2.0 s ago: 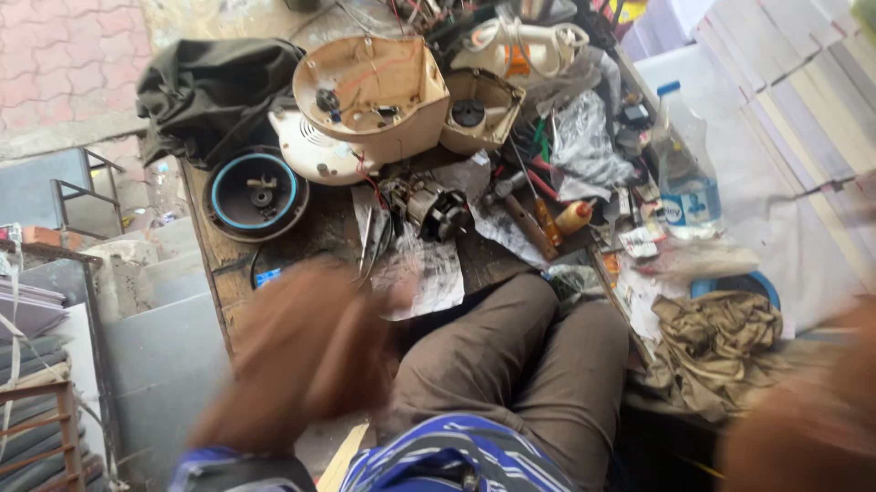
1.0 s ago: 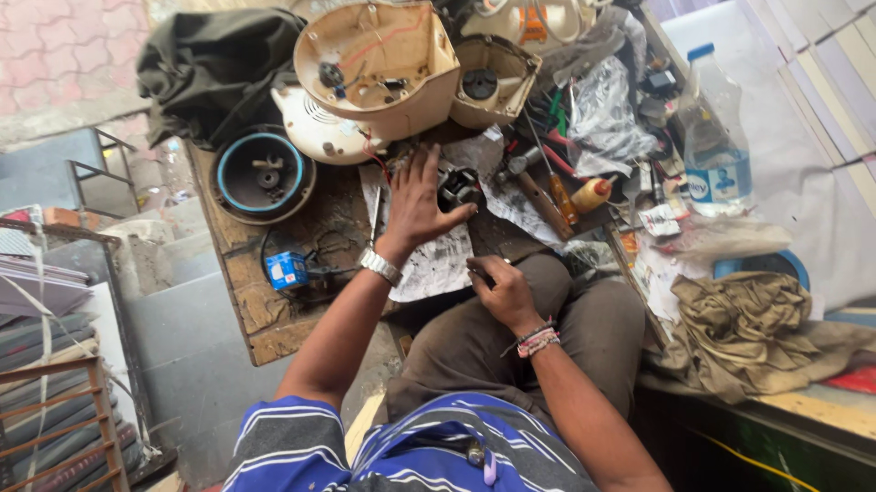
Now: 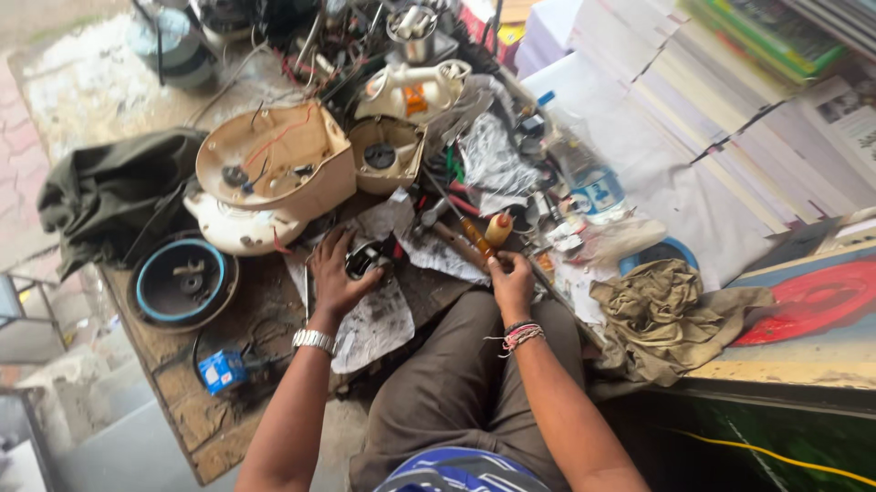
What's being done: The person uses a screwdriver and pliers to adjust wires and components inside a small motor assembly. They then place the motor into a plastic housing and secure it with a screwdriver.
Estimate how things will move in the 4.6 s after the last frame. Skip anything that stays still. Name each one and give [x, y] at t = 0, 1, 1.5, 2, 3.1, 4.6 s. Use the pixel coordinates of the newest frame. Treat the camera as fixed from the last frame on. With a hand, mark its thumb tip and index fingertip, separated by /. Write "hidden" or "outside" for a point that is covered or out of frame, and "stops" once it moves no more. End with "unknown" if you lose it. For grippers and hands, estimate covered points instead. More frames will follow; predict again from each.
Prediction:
small electric motor with wires: [356, 257] [356, 257] [356, 257] [356, 257] [356, 257] [359, 234]
orange-handled screwdriver: [461, 216] [461, 216] [461, 216] [461, 216] [467, 222] [442, 290]
left hand: [379, 273]/[353, 231] [404, 316]/[353, 286] [404, 307]/[353, 279] [397, 301]/[351, 272] [396, 305]/[352, 274] [390, 242]/[363, 198]
right hand: [491, 259]/[502, 257] [451, 295]/[455, 291] [446, 297]/[449, 289] [470, 274]/[475, 270] [484, 265]/[499, 253] [452, 312]/[452, 302]

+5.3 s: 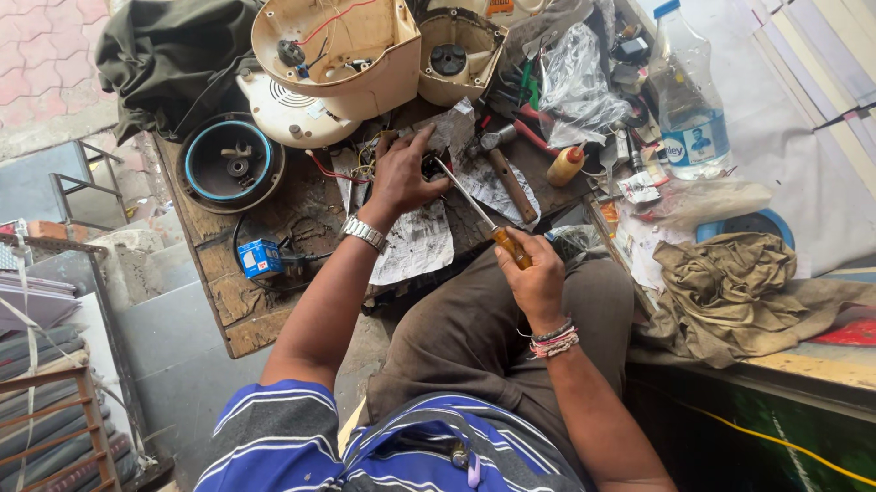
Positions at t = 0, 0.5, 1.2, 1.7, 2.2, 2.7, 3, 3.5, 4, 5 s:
orange-handled screwdriver: [491, 225] [492, 220] [495, 216] [495, 215] [496, 211] [498, 203] [493, 201] [488, 191] [493, 203] [506, 118]
left hand: [448, 185]/[430, 124] [445, 189]/[428, 123] [444, 186]/[432, 128] [442, 185]/[432, 130] [443, 183]/[432, 132] [445, 184]/[433, 133] [444, 184]/[433, 133] [443, 188]/[433, 134] [442, 180]/[432, 128] [383, 180]/[366, 178]
right hand: [499, 249]/[510, 229] [502, 245]/[509, 222] [507, 240]/[513, 217] [506, 239]/[512, 216] [508, 236]/[513, 213] [511, 228]/[516, 203] [503, 218]/[515, 215] [503, 214]/[515, 217] [502, 215]/[514, 235] [454, 247]/[455, 227]

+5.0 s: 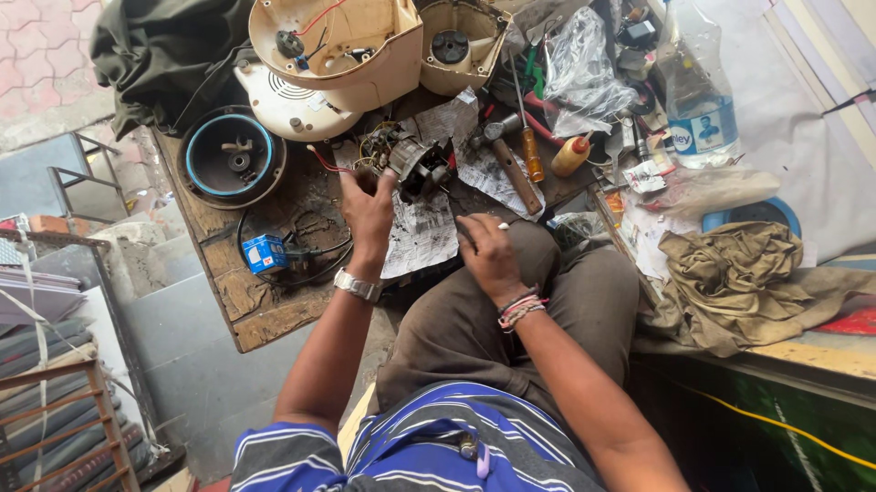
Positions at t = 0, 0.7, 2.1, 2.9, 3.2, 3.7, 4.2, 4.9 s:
small electric motor with wires: [412, 161] [408, 160] [413, 180] [415, 180] [429, 180] [435, 179] stops
red-handled pliers: [535, 113] [535, 113] hidden [535, 81] [506, 178] [491, 189] [483, 195] [481, 187]
left hand: [389, 168]/[371, 166] [414, 166]/[362, 165] [436, 211]/[398, 169] [437, 214]/[402, 171] [440, 215]/[410, 154] [432, 218]/[411, 147] stops
right hand: [461, 235]/[462, 215] [448, 243]/[448, 230] [530, 104]/[531, 96] [548, 109]/[558, 116] [519, 224]/[516, 206] [504, 233]/[494, 209] [502, 238]/[497, 204] [499, 234]/[494, 194]

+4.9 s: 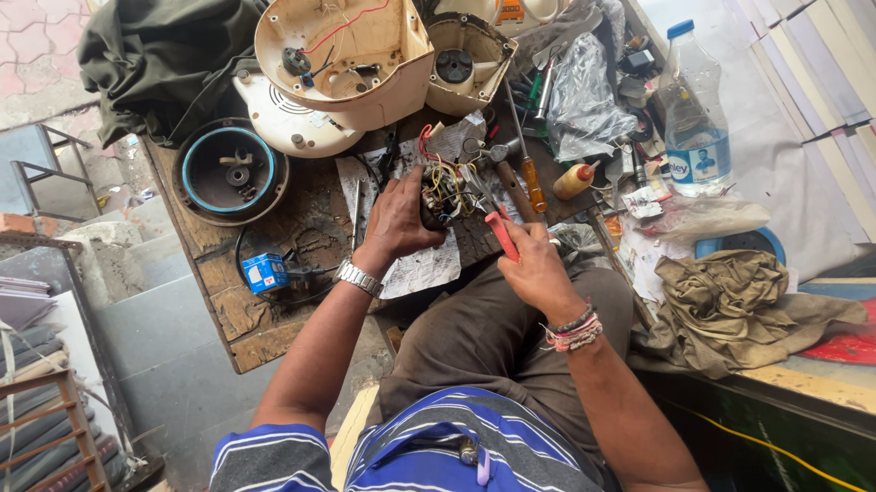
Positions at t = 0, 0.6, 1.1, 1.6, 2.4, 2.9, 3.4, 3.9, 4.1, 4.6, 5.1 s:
red-handled pliers: [493, 216] [496, 220] [495, 219] [507, 222] [493, 220] [494, 222] [492, 209] [521, 241] [504, 254] [505, 261] [505, 261]
left hand: [438, 236]/[418, 166] [440, 235]/[420, 164] [440, 234]/[421, 164] [441, 235]/[421, 164] [442, 234]/[425, 164] [450, 235]/[424, 160] [436, 234]/[424, 167] [439, 228]/[421, 161] [439, 234]/[427, 165] [445, 236]/[426, 160] [470, 227]/[466, 175]
right hand: [505, 259]/[501, 219] [507, 263]/[504, 222] [505, 263]/[503, 221] [500, 262]/[494, 226] [498, 262]/[498, 221] [500, 263]/[521, 218] [509, 244]/[507, 196] [511, 270]/[523, 226] [504, 285]/[516, 239] [544, 215]/[546, 198] [546, 215]/[561, 195]

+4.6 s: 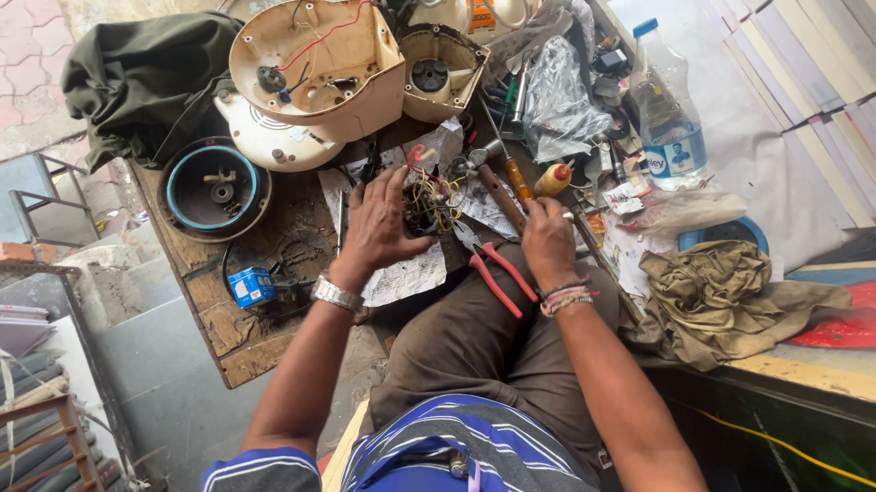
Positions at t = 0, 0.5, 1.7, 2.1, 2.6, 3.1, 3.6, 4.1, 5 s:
orange-handled screwdriver: [508, 157] [514, 170] [548, 180] [543, 176] [546, 173] [541, 165] [535, 151] [536, 151] [502, 185]
left hand: [428, 245]/[403, 171] [452, 235]/[443, 184] [449, 224]/[442, 190] [448, 224]/[441, 190] [449, 224]/[442, 190] [447, 216]/[441, 192] [441, 208]/[442, 191] [442, 206]/[442, 192] [441, 221]/[437, 186]
right hand: [527, 218]/[527, 201] [528, 218]/[541, 196] [582, 166]/[651, 133] [571, 163]/[638, 130] [575, 159]/[641, 129] [565, 147]/[620, 111] [559, 139]/[598, 90] [562, 142]/[597, 92] [519, 230]/[532, 213]

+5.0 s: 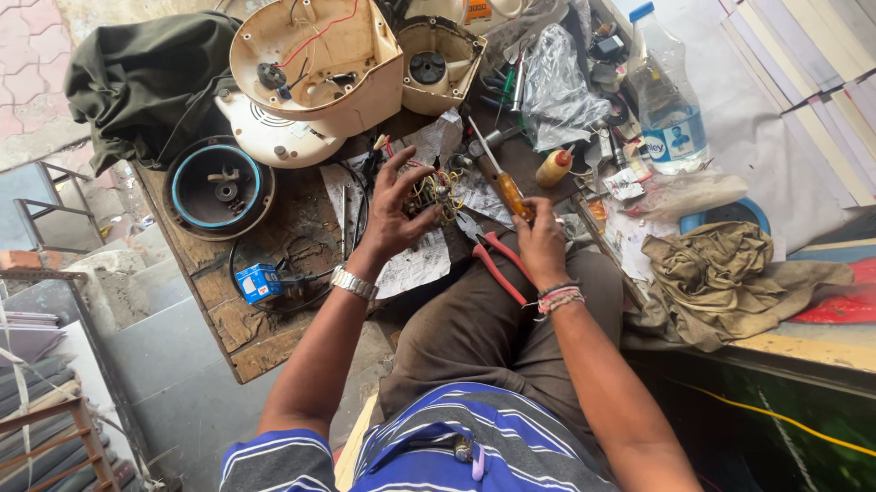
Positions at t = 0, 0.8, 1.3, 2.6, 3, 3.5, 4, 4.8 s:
small electric motor with wires: [427, 197] [427, 210] [423, 203] [422, 201] [420, 199] [398, 177] [431, 197] [444, 190]
red-handled pliers: [491, 254] [504, 247] [489, 220] [482, 220] [480, 222] [513, 230] [512, 247] [512, 247]
left hand: [439, 210]/[433, 175] [432, 253]/[402, 189] [424, 242]/[410, 172] [428, 237]/[401, 163] [432, 233]/[403, 162] [421, 208]/[373, 152] [435, 203]/[430, 181] [451, 203]/[433, 167]
right hand: [516, 217]/[528, 200] [512, 265]/[514, 261] [503, 258]/[491, 222] [489, 237]/[482, 220] [488, 253]/[482, 229] [514, 256]/[514, 221] [453, 253]/[473, 212] [465, 240]/[492, 200]

